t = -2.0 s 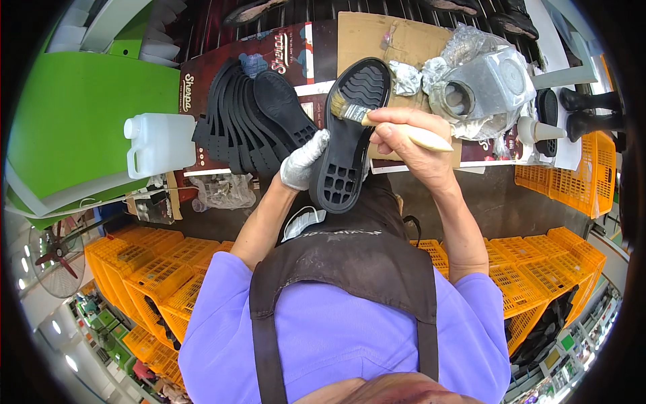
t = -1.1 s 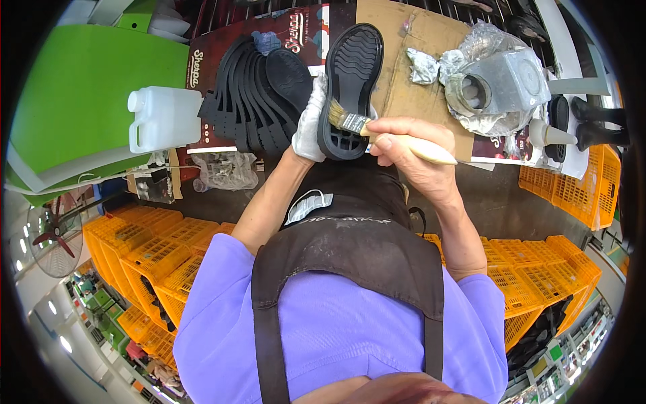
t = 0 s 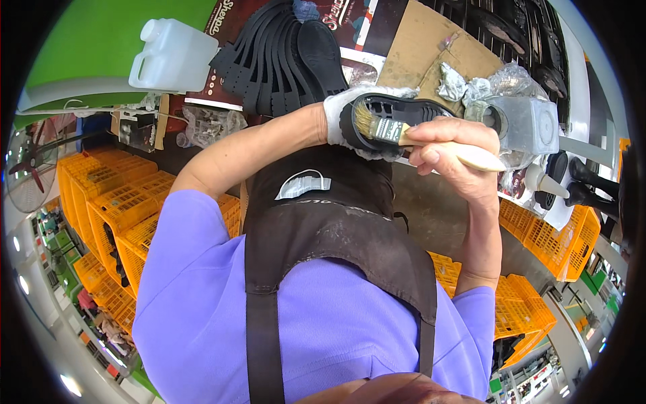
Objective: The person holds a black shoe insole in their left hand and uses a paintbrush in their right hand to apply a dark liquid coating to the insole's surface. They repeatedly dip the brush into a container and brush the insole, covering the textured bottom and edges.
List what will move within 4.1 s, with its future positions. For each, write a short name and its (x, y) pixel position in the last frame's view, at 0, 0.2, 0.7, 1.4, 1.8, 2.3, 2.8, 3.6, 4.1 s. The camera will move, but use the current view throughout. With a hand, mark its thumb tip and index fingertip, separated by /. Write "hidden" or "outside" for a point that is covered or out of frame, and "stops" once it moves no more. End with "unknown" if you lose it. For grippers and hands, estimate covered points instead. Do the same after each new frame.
wooden-handled paintbrush: (424, 139) (426, 135) (422, 131) (437, 150) (499, 135) (470, 144) (423, 129) (439, 113) (465, 122)
black shoe sole: (398, 121) (398, 126) (396, 144) (389, 149) (386, 73) (388, 89) (397, 99) (402, 136) (388, 101)
left hand: (397, 93)/(420, 115) (396, 103)/(412, 126) (379, 146)/(409, 130) (397, 119)/(405, 137) (417, 112)/(421, 65) (438, 127)/(446, 72) (417, 143)/(420, 116) (401, 184)/(422, 155) (397, 159)/(415, 129)
right hand: (424, 154)/(413, 133) (426, 148)/(415, 128) (426, 152)/(413, 136) (442, 168)/(430, 159) (523, 155)/(498, 124) (460, 154)/(464, 127) (402, 140)/(407, 127) (428, 124)/(418, 106) (472, 127)/(455, 120)

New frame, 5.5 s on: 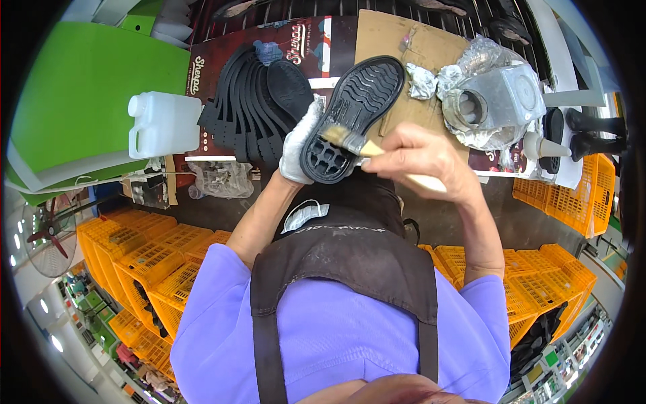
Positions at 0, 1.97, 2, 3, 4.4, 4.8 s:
wooden-handled paintbrush: (382, 158) (389, 101) (383, 107) (377, 134) (472, 146) (489, 130)
black shoe sole: (292, 95) (292, 95) (292, 95) (292, 95) (292, 95) (305, 101)
left hand: (310, 104)/(352, 107) (302, 102)/(348, 106) (302, 101)/(347, 106) (312, 106)/(341, 100) (329, 101)/(335, 53) (312, 160)/(344, 135)
right hand: (385, 170)/(371, 161) (392, 113)/(377, 98) (390, 125)/(372, 110) (370, 142)/(365, 131) (480, 146)/(470, 136) (488, 127)/(483, 117)

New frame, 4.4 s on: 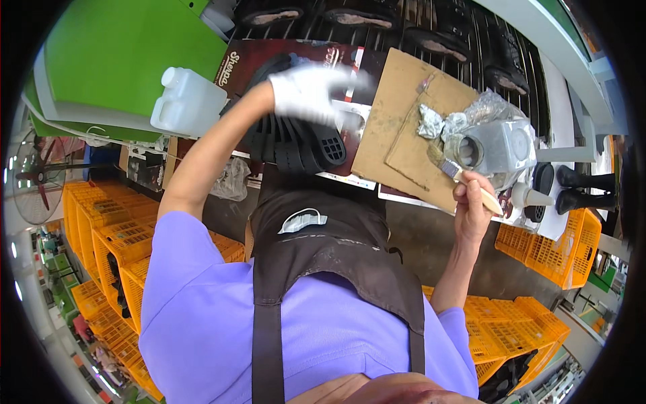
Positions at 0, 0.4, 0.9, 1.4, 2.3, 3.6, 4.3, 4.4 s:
wooden-handled paintbrush: (465, 182) (482, 171) (479, 156) (495, 172) (498, 193) (468, 163) (412, 159) (405, 159)
black shoe sole: (321, 133) (327, 117) (287, 43) (330, 86) (383, 97) (400, 124) (406, 127) (405, 128)
left hand: (352, 121)/(365, 81) (321, 172)/(354, 156) (254, 24)/(246, 19) (297, 101)/(333, 104) (424, 132)/(419, 85) (438, 161)/(433, 104) (432, 149)/(435, 111) (429, 149)/(434, 116)
right hand: (473, 183)/(465, 174) (482, 168)/(479, 159) (472, 149)/(473, 150) (490, 161)/(486, 166) (504, 191)/(500, 184) (459, 168)/(474, 155) (401, 168)/(415, 147) (392, 169)/(406, 146)

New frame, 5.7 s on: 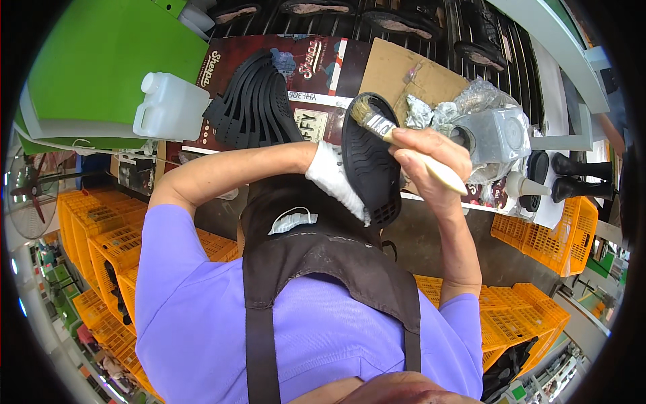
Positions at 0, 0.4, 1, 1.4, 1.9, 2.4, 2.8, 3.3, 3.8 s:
wooden-handled paintbrush: (406, 144) (420, 132) (419, 121) (393, 137) (370, 150) (373, 156) (378, 158) (377, 168) (432, 167)
black shoe sole: (371, 160) (370, 156) (357, 141) (347, 135) (344, 113) (347, 118) (355, 138) (358, 168) (361, 157)
left hand: (359, 217)/(381, 198) (342, 209)/(363, 196) (328, 158)/(351, 158) (303, 115)/(343, 127) (317, 100)/(345, 101) (323, 91)/(358, 92) (343, 111)/(366, 127) (359, 137)/(366, 165) (357, 128)/(377, 162)
right hand: (392, 152)/(398, 134) (411, 137)/(413, 120) (416, 120)/(413, 107) (385, 139)/(383, 125) (359, 157)/(361, 141) (364, 165)/(363, 144) (380, 167)/(371, 150) (385, 187)/(373, 172) (438, 184)/(430, 172)

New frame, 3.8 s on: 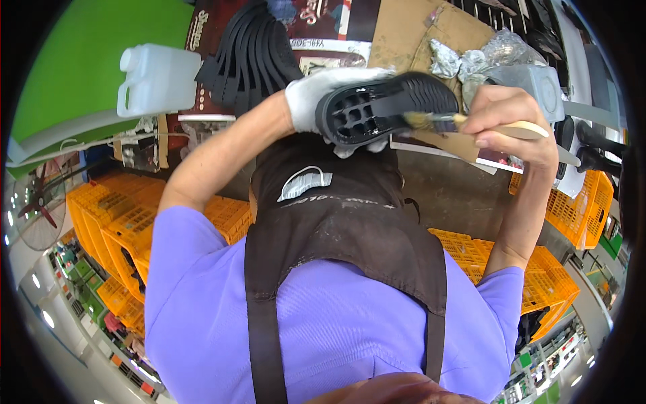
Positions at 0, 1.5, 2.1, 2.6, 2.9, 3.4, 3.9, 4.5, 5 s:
wooden-handled paintbrush: (472, 124) (453, 91) (445, 80) (456, 79) (406, 142) (425, 105) (508, 115) (483, 123) (507, 123)
black shoe sole: (386, 108) (378, 82) (378, 90) (375, 77) (369, 70) (372, 66) hidden hidden hidden
black shoe sole: (284, 59) (284, 59) (284, 59) (284, 59) (284, 59) (284, 59) (284, 59) (284, 59) (301, 62)
left hand: (379, 74)/(404, 114) (363, 97)/(374, 92) (340, 79)/(381, 89) (345, 77)/(377, 86) (333, 60)/(369, 65) (342, 66)/(373, 65) unknown
right hand: (480, 145)/(470, 130) (439, 79)/(436, 84) (439, 90)/(432, 77) (443, 74)/(440, 64) (396, 151)/(384, 144) (412, 110)/(406, 95) (505, 121)/(501, 106) (482, 128)/(481, 120) (505, 122)/(504, 113)

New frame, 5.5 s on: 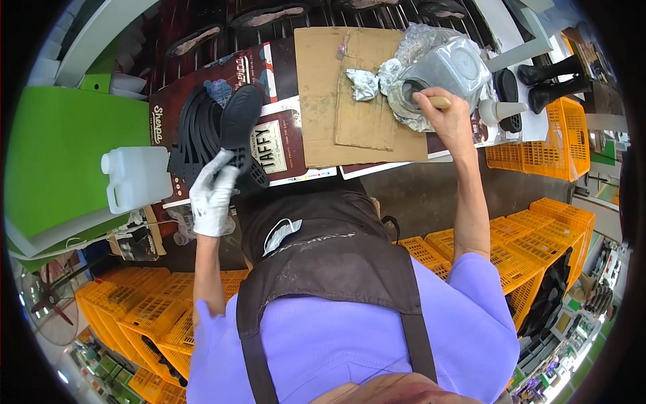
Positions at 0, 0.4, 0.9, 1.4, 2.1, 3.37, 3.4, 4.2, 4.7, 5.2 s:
wooden-handled paintbrush: (429, 99) (444, 101) (438, 109) (461, 102) (351, 143) (316, 159) (314, 159) (326, 115) (327, 110) (309, 140)
black shoe sole: (238, 129) (190, 115) (269, 116) (266, 107) (288, 124) (312, 121) (313, 121) (307, 168) (280, 153) (268, 131)
left hand: (232, 167)/(225, 150) (216, 159)/(203, 133) (233, 119)/(283, 109) (317, 114)/(290, 77) (342, 130)/(311, 86) (318, 104)/(329, 86) (318, 103)/(332, 87) (329, 209)/(347, 181) (260, 150)/(304, 143) (252, 128)/(278, 114)
right hand: (419, 97)/(423, 96) (434, 93)/(433, 97) (432, 118)/(430, 113) (471, 101)/(462, 95) (338, 164)/(342, 135) (303, 174)/(307, 146) (302, 174)/(304, 146) (321, 127)/(313, 110) (320, 117)/(312, 106) (302, 148)/(294, 135)

